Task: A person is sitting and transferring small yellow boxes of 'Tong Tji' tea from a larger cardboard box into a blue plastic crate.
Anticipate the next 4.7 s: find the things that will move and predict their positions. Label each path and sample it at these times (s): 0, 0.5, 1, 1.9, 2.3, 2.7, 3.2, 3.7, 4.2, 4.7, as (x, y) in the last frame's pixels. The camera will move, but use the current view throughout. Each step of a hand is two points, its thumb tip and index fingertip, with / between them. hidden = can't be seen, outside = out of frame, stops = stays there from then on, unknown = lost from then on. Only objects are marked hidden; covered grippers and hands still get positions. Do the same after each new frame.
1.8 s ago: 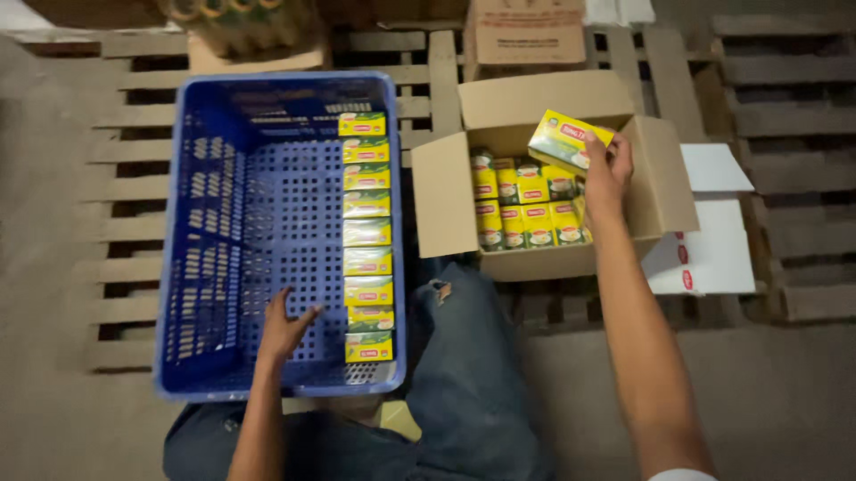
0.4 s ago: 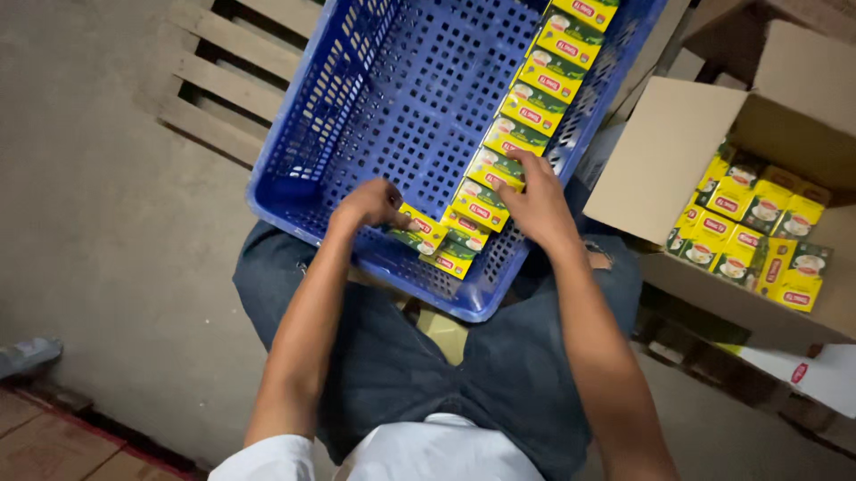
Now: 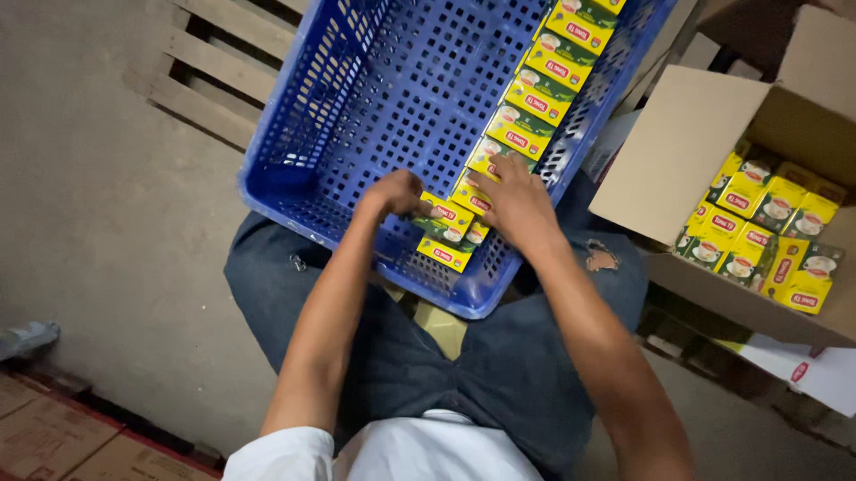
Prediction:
yellow Tong Tji tea box: (445, 218) (450, 222) (466, 228) stops
left hand: (438, 217)/(419, 207) (443, 215)/(429, 204) (462, 227)/(446, 222) (453, 256)/(455, 174) (453, 225)/(461, 169) (451, 226)/(459, 167) (438, 250)/(429, 154) (422, 228)/(413, 157) (425, 235)/(415, 166) (423, 225)/(416, 179)
right hand: (487, 216)/(472, 178) (488, 209)/(462, 182) (498, 202)/(462, 178) (498, 197)/(466, 157) (490, 194)/(470, 163) (483, 192)/(473, 151) (536, 181)/(532, 147) (826, 177)/(827, 165) (779, 257)/(826, 239) (791, 256)/(846, 229)

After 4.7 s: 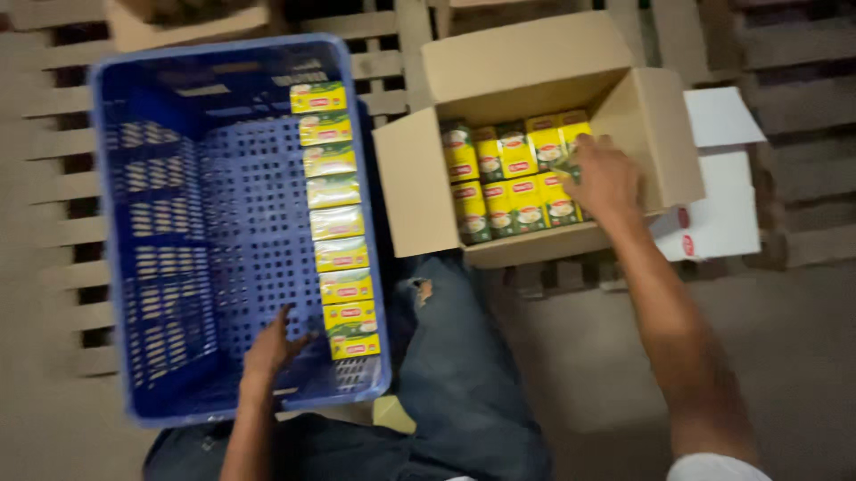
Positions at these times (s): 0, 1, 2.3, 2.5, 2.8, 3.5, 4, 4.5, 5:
yellow Tong Tji tea box: hidden (321, 283) (310, 357) (306, 360) (303, 360) (335, 352) (357, 349) stops
left hand: (312, 338)/(289, 305) (271, 327)/(255, 276) (295, 362)/(287, 356) (287, 367)/(282, 354) (283, 370)/(280, 351) (313, 361)/(312, 350) (337, 358)/(335, 346) (346, 355)/(340, 354) (348, 346)/(327, 310)
right hand: (566, 183)/(580, 143) (319, 295)/(329, 259) (346, 342)/(308, 289) (347, 343)/(310, 290) (346, 340)/(311, 288) (350, 332)/(312, 286) (355, 311)/(308, 286) (355, 325)/(317, 267) (360, 307)/(337, 272)

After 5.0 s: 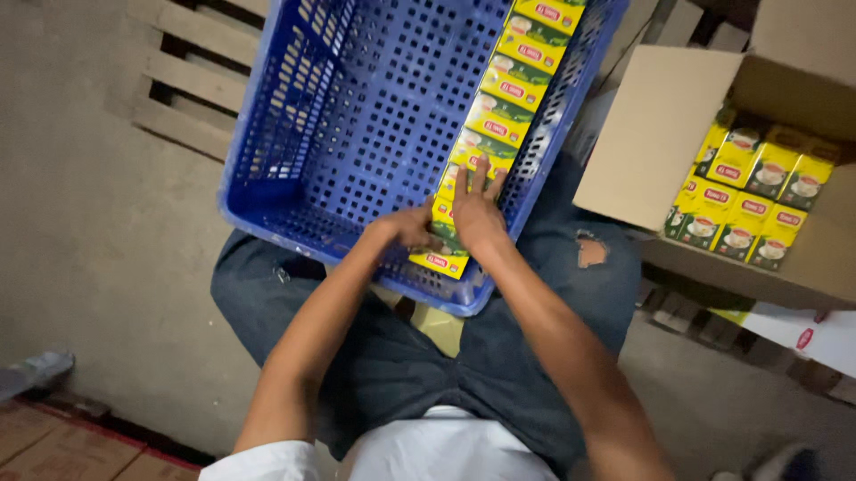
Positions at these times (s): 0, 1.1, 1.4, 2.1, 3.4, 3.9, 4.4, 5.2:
yellow Tong Tji tea box: (713, 140) (713, 140) (713, 140) (713, 140) (694, 119) (718, 121) (845, 137) (509, 97)
left hand: (445, 249)/(431, 200) (503, 129)/(479, 104) (512, 72)/(489, 48) (567, 3)/outside (474, 200)/(480, 164) (438, 215)/(437, 183) (433, 205)/(433, 175) (495, 101)/(475, 58)
right hand: (469, 217)/(466, 169) (470, 144)/(490, 107) (494, 121)/(513, 87) (518, 93)/(525, 69) (679, 137)/(693, 126) (691, 138)/(741, 123) (848, 151)/outside (539, 92)/(560, 58)

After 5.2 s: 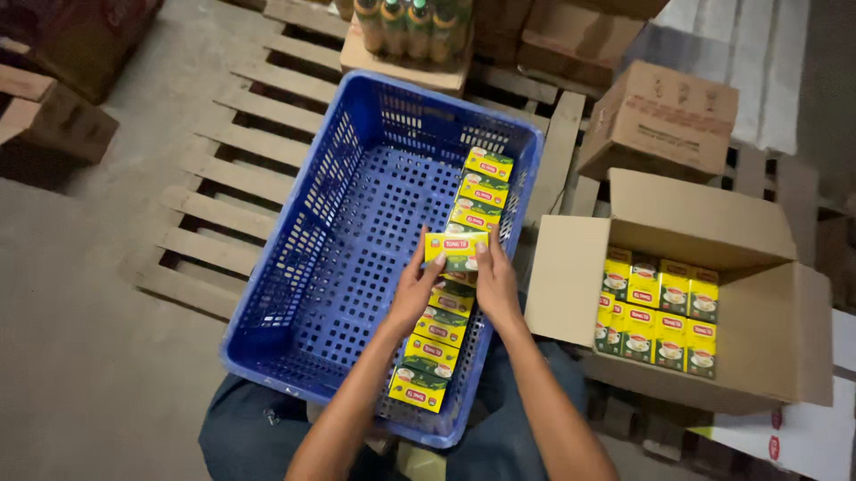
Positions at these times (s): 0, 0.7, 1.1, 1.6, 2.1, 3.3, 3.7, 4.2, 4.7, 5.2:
yellow Tong Tji tea box: (456, 251) (467, 158) (490, 155) (494, 154) stops
yellow Tong Tji tea box: (603, 322) (603, 322) (603, 322) (603, 322) (603, 322) (603, 322) (598, 321) (629, 328) (576, 260) (462, 248)
left hand: (446, 254)/(430, 227) (451, 150)/(440, 145) (477, 145)/(466, 143) (493, 152)/(468, 138) (489, 173)/(471, 145) (414, 359)/(415, 322) (401, 373)/(398, 342) (406, 374)/(403, 343) (436, 326)/(433, 299) (450, 247)/(436, 222)
right hand: (477, 247)/(490, 224) (523, 179)/(537, 171) (520, 185)/(534, 160) (521, 187)/(535, 162) (522, 188)/(536, 161) (623, 296)/(627, 283) (596, 303)/(617, 277) (626, 300)/(653, 290) (602, 262)/(611, 235) (473, 245)/(476, 226)

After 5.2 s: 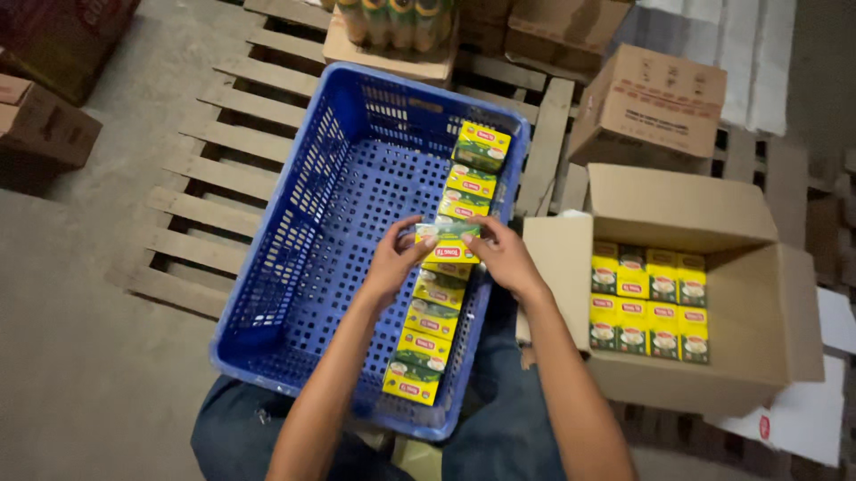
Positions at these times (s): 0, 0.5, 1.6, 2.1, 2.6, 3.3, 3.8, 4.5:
yellow Tong Tji tea box: (448, 243) (452, 187) (480, 169) (473, 172) (467, 175) (478, 174) stops
yellow Tong Tji tea box: (694, 334) (694, 334) (694, 334) (694, 334) (694, 334) (694, 334) (681, 332) (664, 329)
left hand: (436, 242)/(421, 217) (441, 178)/(422, 166) (465, 154)/(453, 135) (475, 196)/(457, 135) (466, 193)/(454, 147) (430, 251)/(419, 215) (448, 324)/(454, 293) (477, 339)/(483, 317)
right hand: (458, 239)/(462, 220) (495, 172)/(488, 146) (487, 183)/(493, 146) (494, 198)/(494, 145) (483, 178)/(480, 146) (588, 201)/(588, 182) (645, 305)/(650, 291) (681, 308)/(658, 300)

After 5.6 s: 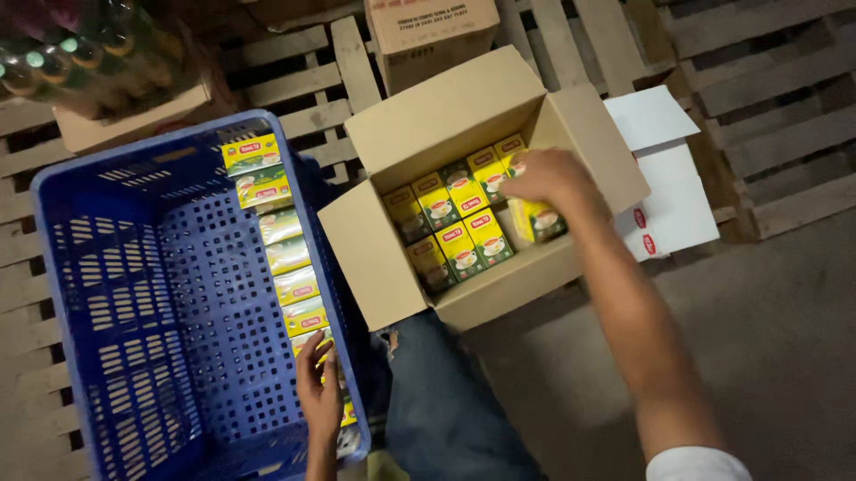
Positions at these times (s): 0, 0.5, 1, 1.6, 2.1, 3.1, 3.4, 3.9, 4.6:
yellow Tong Tji tea box: (538, 214) (437, 203) (290, 328) (250, 269) (265, 226) (273, 221) stops
left hand: (329, 355)/(320, 336) (307, 369)/(296, 348) (279, 350)/(249, 309) (230, 274)/(218, 267) (244, 220)/(241, 219) (270, 242)/(239, 198) (276, 259)/(227, 210) (289, 363)/(237, 330) (291, 373)/(256, 346)
right hand: (508, 185)/(514, 164) (467, 200)/(456, 168) (320, 329)/(299, 287) (285, 238)/(304, 211) (285, 236)/(308, 205) (265, 248)/(293, 210) (279, 260)/(278, 226) (481, 198)/(469, 186) (480, 221)/(475, 207)

